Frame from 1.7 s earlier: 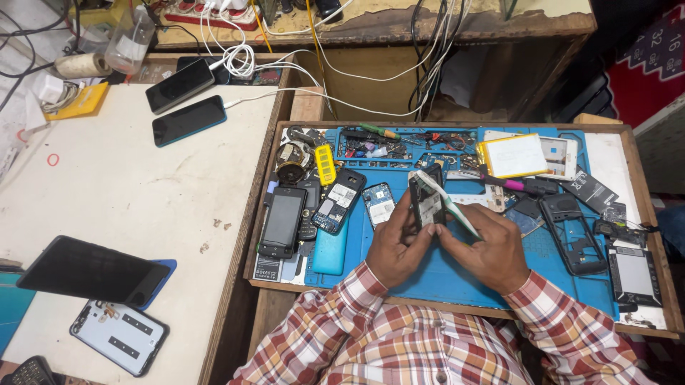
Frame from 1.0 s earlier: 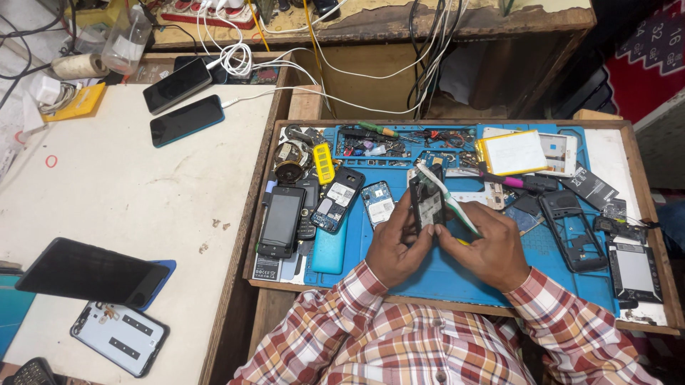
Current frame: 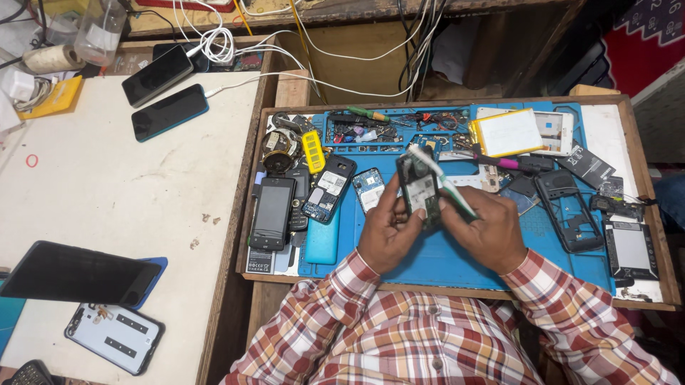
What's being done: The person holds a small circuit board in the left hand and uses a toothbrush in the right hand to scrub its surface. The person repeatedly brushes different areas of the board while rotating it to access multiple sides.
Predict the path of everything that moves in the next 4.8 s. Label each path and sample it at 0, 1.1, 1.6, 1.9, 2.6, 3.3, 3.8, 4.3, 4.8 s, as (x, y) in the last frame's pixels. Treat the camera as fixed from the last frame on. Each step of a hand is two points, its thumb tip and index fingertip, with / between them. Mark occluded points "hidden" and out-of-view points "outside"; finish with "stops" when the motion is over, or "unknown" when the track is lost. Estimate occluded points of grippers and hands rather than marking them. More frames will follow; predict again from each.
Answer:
small green phone circuit board with speaker: (418, 189) (413, 185) (419, 185) (422, 192) (423, 187) (385, 172) (364, 167) (377, 170) (376, 173)
green and white toothbrush: (445, 184) (444, 172) (444, 176) (440, 179) (450, 175) (453, 167) (438, 195) (438, 195) (436, 200)
left hand: (418, 214)/(400, 165) (417, 209)/(397, 162) (420, 214)/(402, 167) (426, 219)/(408, 171) (423, 217)/(406, 167) (379, 183)/(372, 151) (356, 174)/(353, 149) (373, 177)/(368, 152) (373, 182)/(365, 155)
right hand: (443, 204)/(443, 191) (440, 208)/(443, 190) (434, 211)/(440, 186) (434, 215)/(439, 187) (436, 206)/(444, 183) (467, 188)/(456, 174) (453, 210)/(449, 191) (454, 209)/(449, 193) (451, 215)/(447, 199)

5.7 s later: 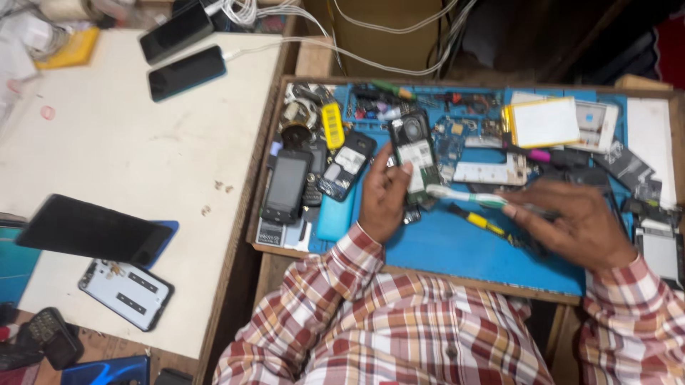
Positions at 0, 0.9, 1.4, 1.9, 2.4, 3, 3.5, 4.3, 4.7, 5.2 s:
small green phone circuit board with speaker: (414, 154) (417, 160) (401, 154) (419, 167) (401, 149) (398, 151) (403, 152) (389, 147) (394, 148) (399, 151)
green and white toothbrush: (485, 199) (491, 205) (491, 199) (517, 165) (512, 163) (452, 184) (450, 181) (453, 188) (451, 187) (442, 182)
left hand: (409, 165)/(402, 136) (410, 169)/(409, 142) (393, 162)/(391, 138) (417, 182)/(409, 155) (398, 158)/(382, 125) (393, 157)/(389, 129) (395, 156)/(394, 128) (384, 153)/(379, 128) (391, 154)/(383, 125) (392, 155)/(388, 129)
right hand: (509, 212)/(502, 197) (515, 218)/(510, 205) (515, 212)/(506, 195) (533, 186)/(535, 159) (527, 187)/(523, 159) (476, 210)/(463, 179) (480, 211)/(463, 180) (481, 218)/(467, 186) (473, 216)/(463, 184) (458, 213)/(450, 179)

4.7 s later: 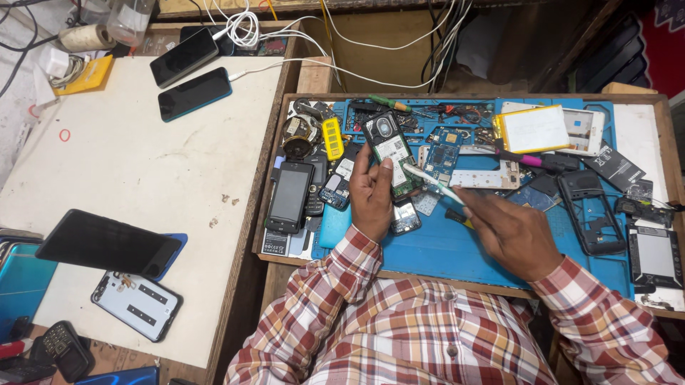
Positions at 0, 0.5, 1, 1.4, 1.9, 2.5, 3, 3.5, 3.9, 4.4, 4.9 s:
green and white toothbrush: (446, 190) (437, 186) (445, 196) (472, 182) (471, 183) (443, 193) (448, 190) (449, 190) (454, 196) (448, 190) (451, 196)
left hand: (388, 161)/(379, 133) (389, 161)/(385, 137) (385, 159)/(381, 137) (389, 161)/(385, 138) (403, 170)/(394, 143) (396, 168)/(377, 136) (397, 169)/(378, 137) (398, 168)/(381, 135) (398, 171)/(379, 137) (402, 173)/(387, 138) (398, 171)/(379, 137)
right hand: (469, 218)/(458, 188) (454, 216)/(445, 183) (460, 221)/(454, 193) (490, 198)/(471, 182) (491, 197)/(471, 181) (464, 220)/(452, 194) (469, 218)/(458, 191) (473, 219)/(459, 192) (481, 223)/(468, 197) stops

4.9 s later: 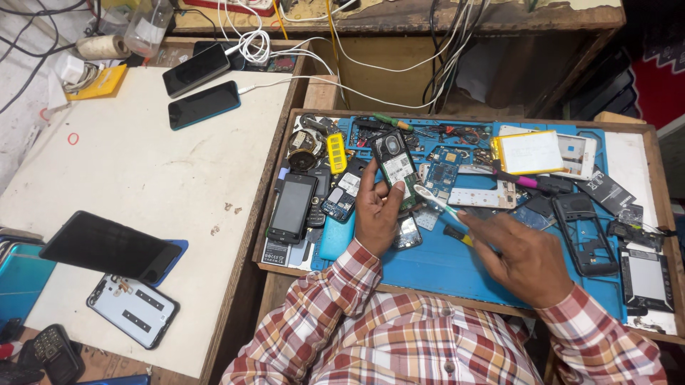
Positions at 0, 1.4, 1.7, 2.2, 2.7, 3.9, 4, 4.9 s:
green and white toothbrush: (452, 212) (465, 202) (459, 206) (453, 207) (440, 204) (443, 220) (445, 213) (468, 207)
left hand: (401, 185)/(383, 152) (392, 178)/(375, 150) (396, 181)/(375, 149) (399, 184)/(376, 148) (402, 187)/(383, 152) (392, 182)/(367, 149) stops
right hand: (476, 242)/(463, 215) (476, 222)/(474, 196) (474, 224)/(467, 202) (471, 225)/(462, 202) (456, 237)/(446, 208) (466, 250)/(449, 225) (466, 247)/(454, 218) (475, 233)/(475, 202)

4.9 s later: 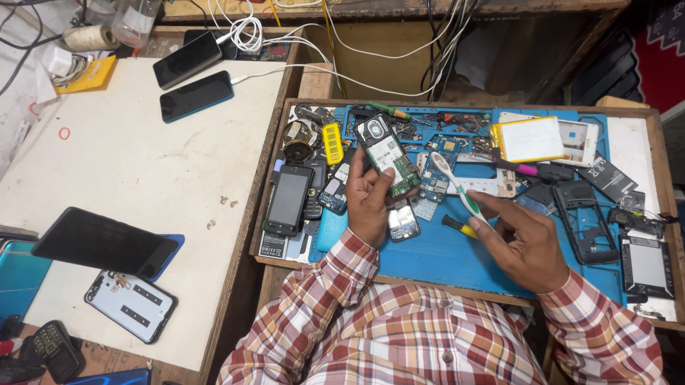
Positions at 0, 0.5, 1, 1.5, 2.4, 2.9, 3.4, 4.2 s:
small green phone circuit board with speaker: (386, 156) (396, 162) (403, 165) (414, 167) (399, 163) (392, 165) (390, 162) (398, 162)
green and white toothbrush: (466, 197) (441, 197) (443, 195) (456, 186) (486, 195) (478, 193) (483, 194) (483, 185)
left hand: (390, 172)/(366, 139) (401, 177)/(380, 139) (405, 181)/(388, 143) (413, 182)/(395, 142) (422, 189)/(388, 144) (417, 185)/(386, 144) (396, 172)/(375, 141) (402, 174)/(385, 143)
right hand: (473, 223)/(473, 192) (462, 228)/(452, 202) (461, 227)/(451, 199) (469, 212)/(464, 191) (502, 203)/(481, 183) (494, 203)/(472, 185) (497, 205)/(480, 183) (495, 201)/(481, 176)

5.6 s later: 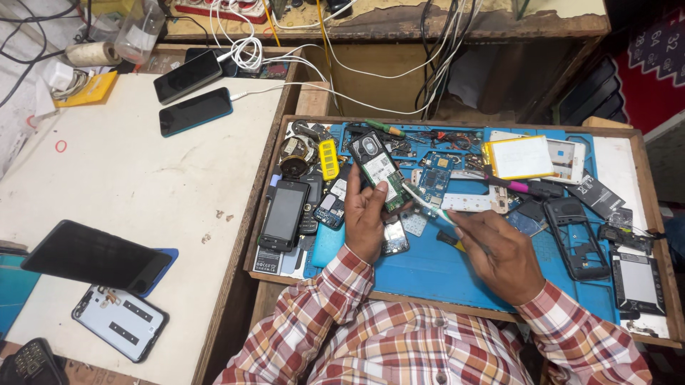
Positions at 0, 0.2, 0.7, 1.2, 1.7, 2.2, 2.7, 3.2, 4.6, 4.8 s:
small green phone circuit board with speaker: (379, 172) (394, 177) (395, 180) (396, 181) (382, 174) (398, 178) (405, 181) (396, 179) (385, 174) (382, 173)
green and white toothbrush: (442, 215) (442, 213) (441, 217) (439, 217) (441, 219) (445, 211) (447, 213) (444, 212) (461, 214) (456, 215)
left hand: (382, 184)/(361, 153) (394, 191)/(379, 156) (393, 191)/(384, 158) (393, 191)/(385, 158) (382, 183)/(372, 154) (397, 190)/(385, 156) (402, 193)/(394, 157) (390, 189)/(383, 158) (381, 187)/(368, 156) (379, 182)/(374, 156)
right hand: (459, 236)/(450, 212) (458, 233)/(451, 210) (458, 236)/(448, 209) (460, 241)/(447, 210) (462, 242)/(448, 213) (465, 232)/(456, 208) (466, 230)/(456, 208) (460, 236)/(453, 207) (476, 232)/(457, 216) (469, 236)/(458, 216)

